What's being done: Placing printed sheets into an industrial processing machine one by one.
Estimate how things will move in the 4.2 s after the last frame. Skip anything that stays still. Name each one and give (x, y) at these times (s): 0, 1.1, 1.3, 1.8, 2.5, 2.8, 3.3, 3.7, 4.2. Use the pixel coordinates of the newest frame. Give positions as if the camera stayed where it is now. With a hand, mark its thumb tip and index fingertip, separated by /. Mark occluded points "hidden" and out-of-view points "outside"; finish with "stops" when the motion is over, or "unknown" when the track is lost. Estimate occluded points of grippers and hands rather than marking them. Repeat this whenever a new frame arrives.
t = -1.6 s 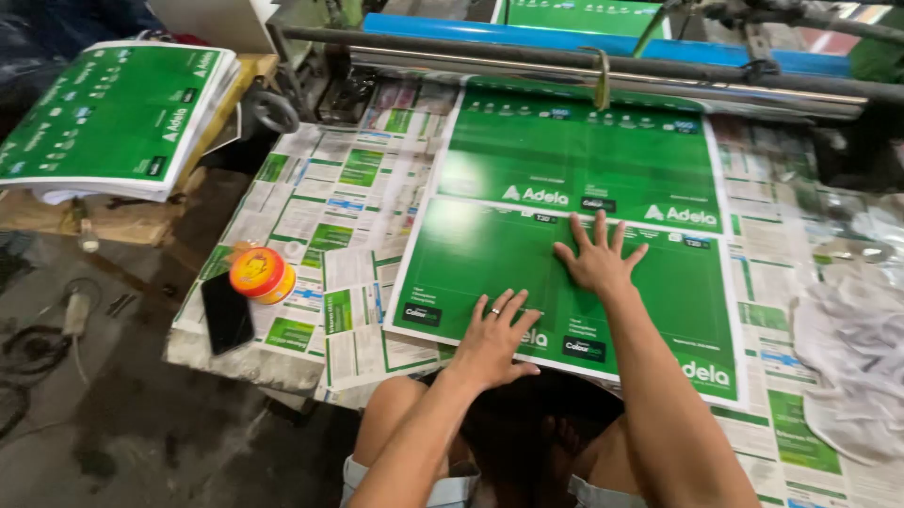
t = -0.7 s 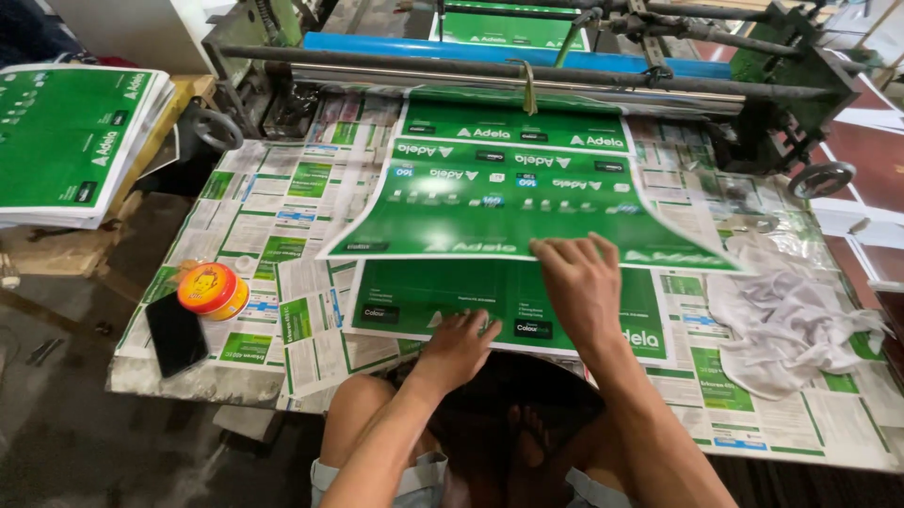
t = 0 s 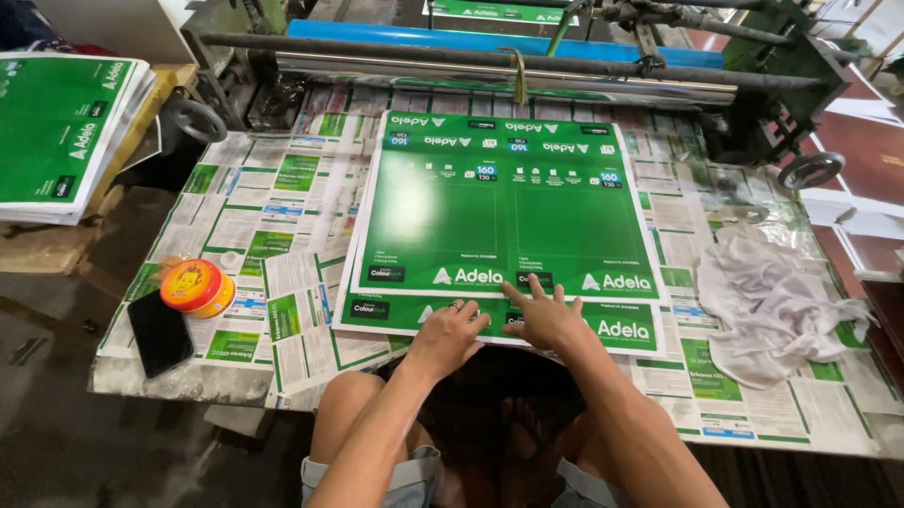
green printed sheet: (510, 199) (509, 166) (510, 165) (509, 154) (505, 28) stops
green printed sheet: (500, 319) (500, 319) (500, 319) (500, 319) (488, 238) (512, 211) (518, 202) (512, 182) (504, 172)
left hand: (479, 347)/(484, 323) (479, 346)/(488, 315) (479, 346)/(488, 312) (480, 346)/(487, 312) (481, 325)/(479, 310) (495, 344)/(508, 325) (487, 346)/(502, 318) (491, 348)/(495, 310) (490, 347)/(490, 304)
right hand: (504, 332)/(504, 284) (492, 277)/(505, 245) (493, 275)/(506, 244) (492, 257)/(504, 228) (486, 299)/(494, 265) (534, 268)/(520, 252) (509, 319)/(508, 275) (492, 295)/(501, 270) (493, 290)/(509, 258)

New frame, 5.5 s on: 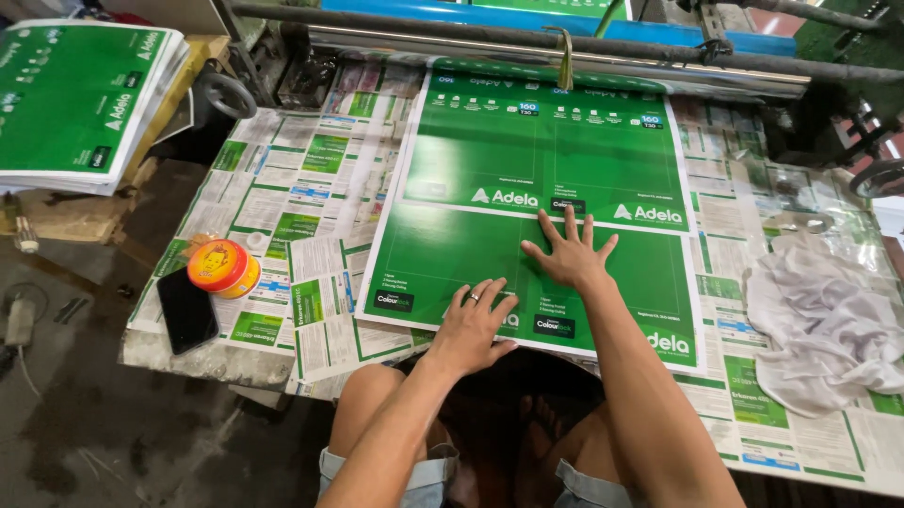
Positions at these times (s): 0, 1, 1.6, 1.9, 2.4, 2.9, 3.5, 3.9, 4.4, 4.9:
green printed sheet: (548, 141) outside outside outside outside outside outside outside outside hidden
green printed sheet: (534, 277) (582, 219) (557, 189) (557, 177) (564, 170) (563, 152) (551, 126) outside stops
green printed sheet: hidden (547, 315) (547, 315) (547, 315) (547, 315) (547, 315) (547, 315) (547, 315) (546, 242) (542, 203)
left hand: (513, 346)/(514, 298) (526, 349)/(525, 313) (511, 325)/(509, 293) (518, 350)/(504, 283) (519, 351)/(512, 280) (519, 353)/(510, 280) (514, 350)/(506, 279) (519, 354)/(510, 282) (522, 345)/(512, 291) (528, 344)/(536, 327)
right hand: (524, 246)/(541, 213) (599, 278)/(580, 250) (539, 318)/(549, 271) (539, 303)/(553, 261) (534, 290)/(554, 253) (536, 265)/(555, 231) (527, 228)/(552, 194) (536, 271)/(554, 238) (525, 337)/(537, 277) (561, 296)/(534, 280)

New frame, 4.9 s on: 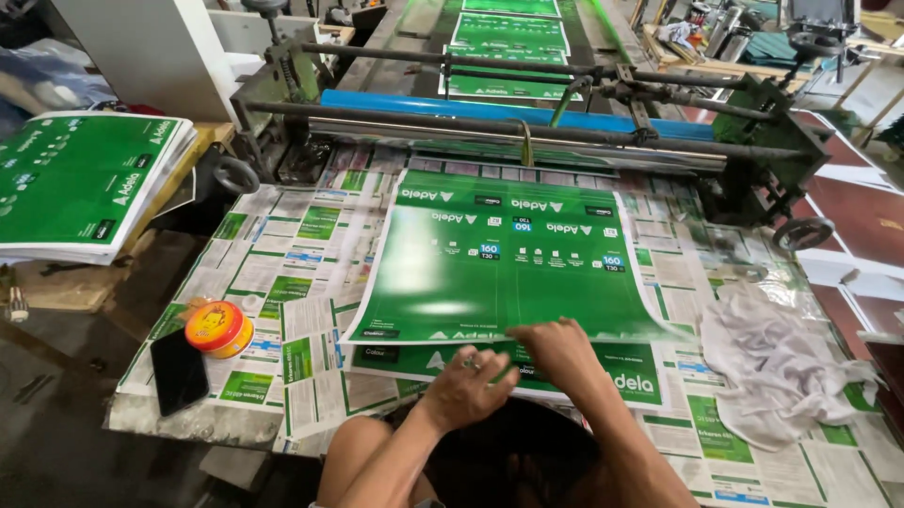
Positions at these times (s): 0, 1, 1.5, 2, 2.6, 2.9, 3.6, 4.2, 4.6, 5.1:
green printed sheet: (508, 257) (528, 259) (522, 241) (521, 231) (520, 225) (520, 219) (516, 115) stops
green printed sheet: (508, 370) (508, 370) (508, 370) (508, 370) (508, 370) (508, 370) (511, 298) (536, 267) (530, 261) (519, 239)
left hand: (507, 389)/(513, 372) (498, 404)/(496, 366) (499, 399)/(494, 348) (498, 401)/(493, 349) (498, 401)/(493, 349) (499, 401)/(494, 350) (492, 388)/(489, 356) (497, 399)/(508, 372) stops
right hand: (534, 345)/(510, 332) (523, 376)/(516, 337) (511, 347)/(514, 310) (500, 336)/(509, 302) (504, 323)/(515, 294) (504, 316)/(515, 287) (492, 336)/(501, 313) (547, 344)/(533, 327) (520, 377)/(517, 340) (509, 349)/(515, 311)

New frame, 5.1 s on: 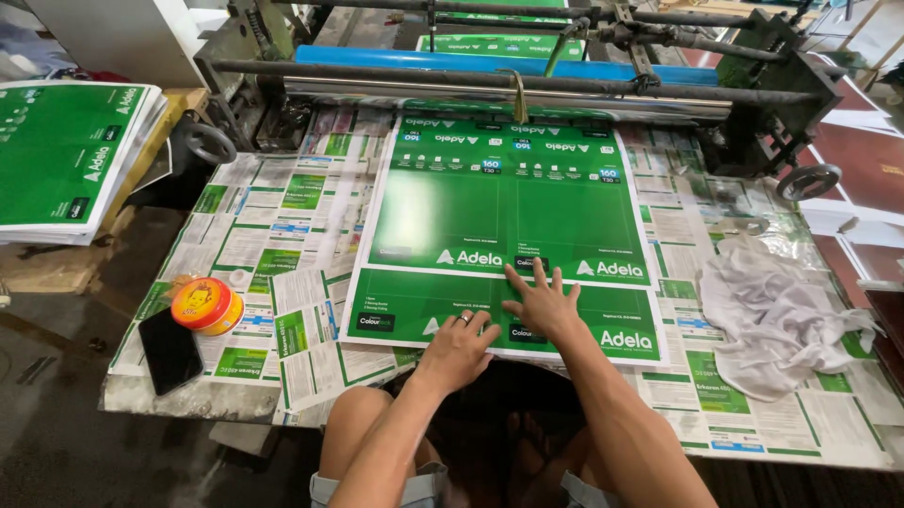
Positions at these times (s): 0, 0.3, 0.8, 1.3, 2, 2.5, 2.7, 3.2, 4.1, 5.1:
green printed sheet: (508, 189) (507, 187) (512, 175) (514, 172) (511, 165) (495, 42) stops
green printed sheet: (501, 312) (501, 312) (501, 312) (501, 312) (501, 312) (499, 250) (507, 235) (510, 212) (518, 189) (512, 171)
left hand: (489, 356)/(496, 330) (491, 357)/(492, 318) (491, 356)/(493, 311) (491, 355)/(492, 311) (491, 358)/(491, 312) (481, 330)/(486, 314) (492, 328)/(500, 316) (491, 348)/(489, 318) (496, 358)/(494, 300) (495, 359)/(491, 302)
right hand: (503, 304)/(508, 265) (499, 301)/(508, 270) (503, 284)/(512, 255) (502, 279)/(512, 251) (500, 258)/(511, 228) (498, 336)/(501, 287) (534, 295)/(518, 283) (526, 313)/(519, 275) (496, 301)/(511, 269) (499, 264)/(509, 239)

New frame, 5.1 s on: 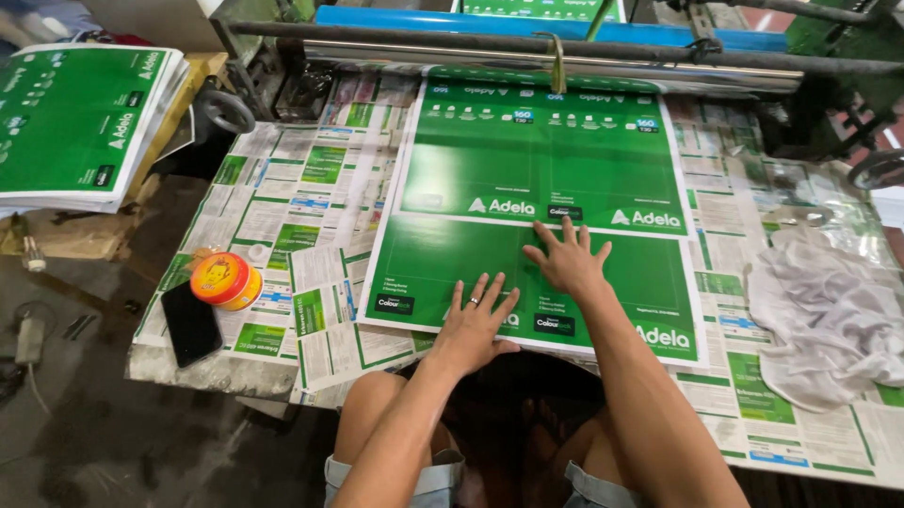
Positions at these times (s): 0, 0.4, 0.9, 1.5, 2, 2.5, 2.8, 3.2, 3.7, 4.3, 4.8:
green printed sheet: (544, 150) (544, 132) outside stops
green printed sheet: (531, 282) (531, 282) (512, 269) (466, 257) (407, 225) (513, 207) (539, 194) (556, 182) (547, 170) (539, 149) (560, 112)
left hand: (518, 350)/(516, 291) (517, 348)/(513, 295) (505, 329)/(510, 310) (513, 341)/(513, 303) (505, 354)/(507, 321) (505, 347)/(505, 315) (505, 347)/(506, 312) (510, 348)/(509, 302) stops
right hand: (525, 249)/(537, 222) (521, 240)/(537, 209) (528, 344)/(524, 297) (532, 327)/(532, 326) (556, 237)/(553, 238) (534, 311)/(530, 269) (518, 306)/(525, 264) (513, 301)/(525, 259) (517, 279)/(527, 242) (520, 259)/(532, 227) (521, 257)/(534, 221)

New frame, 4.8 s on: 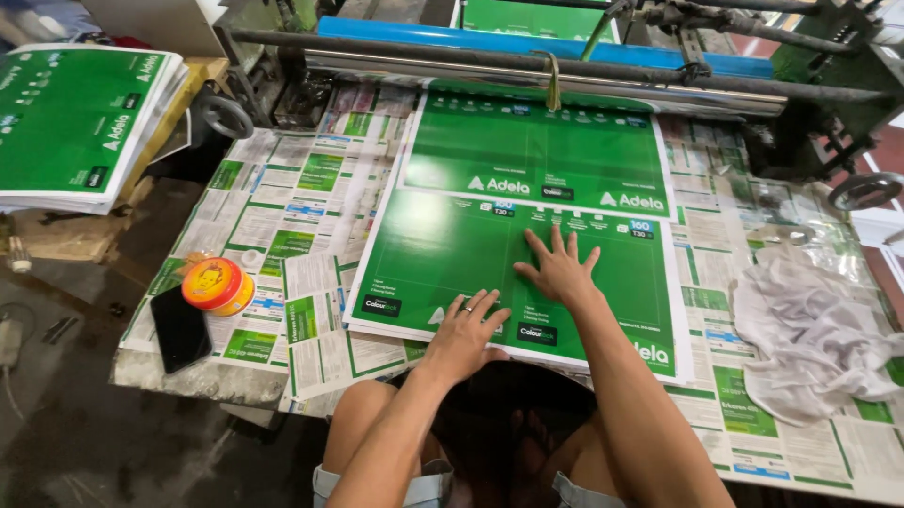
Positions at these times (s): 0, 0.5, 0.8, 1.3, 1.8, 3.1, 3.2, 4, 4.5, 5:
green printed sheet: (520, 271) (523, 247) (530, 229) (527, 195) (533, 191) (534, 173) (533, 173) (529, 153) (519, 122) (519, 122)
green printed sheet: hidden hidden (533, 323) (533, 323) (533, 323) (533, 323) (533, 323) (533, 323) (510, 262) (468, 213)
left hand: (504, 357)/(507, 309) (504, 337)/(505, 324) (523, 351)/(535, 322) (506, 358)/(517, 325) (505, 354)/(517, 324) (501, 355)/(514, 325) (500, 355)/(513, 325) (498, 354)/(507, 311) (496, 345)/(503, 323) (497, 349)/(505, 325)
right hand: (516, 266)/(529, 231) (535, 354)/(525, 319) (557, 310)/(549, 308) (540, 301)/(538, 281) (516, 316)/(525, 278) (508, 284)/(523, 252) (508, 283)/(522, 251) (507, 251)/(520, 219) (501, 345)/(500, 286) (553, 255)/(552, 258)

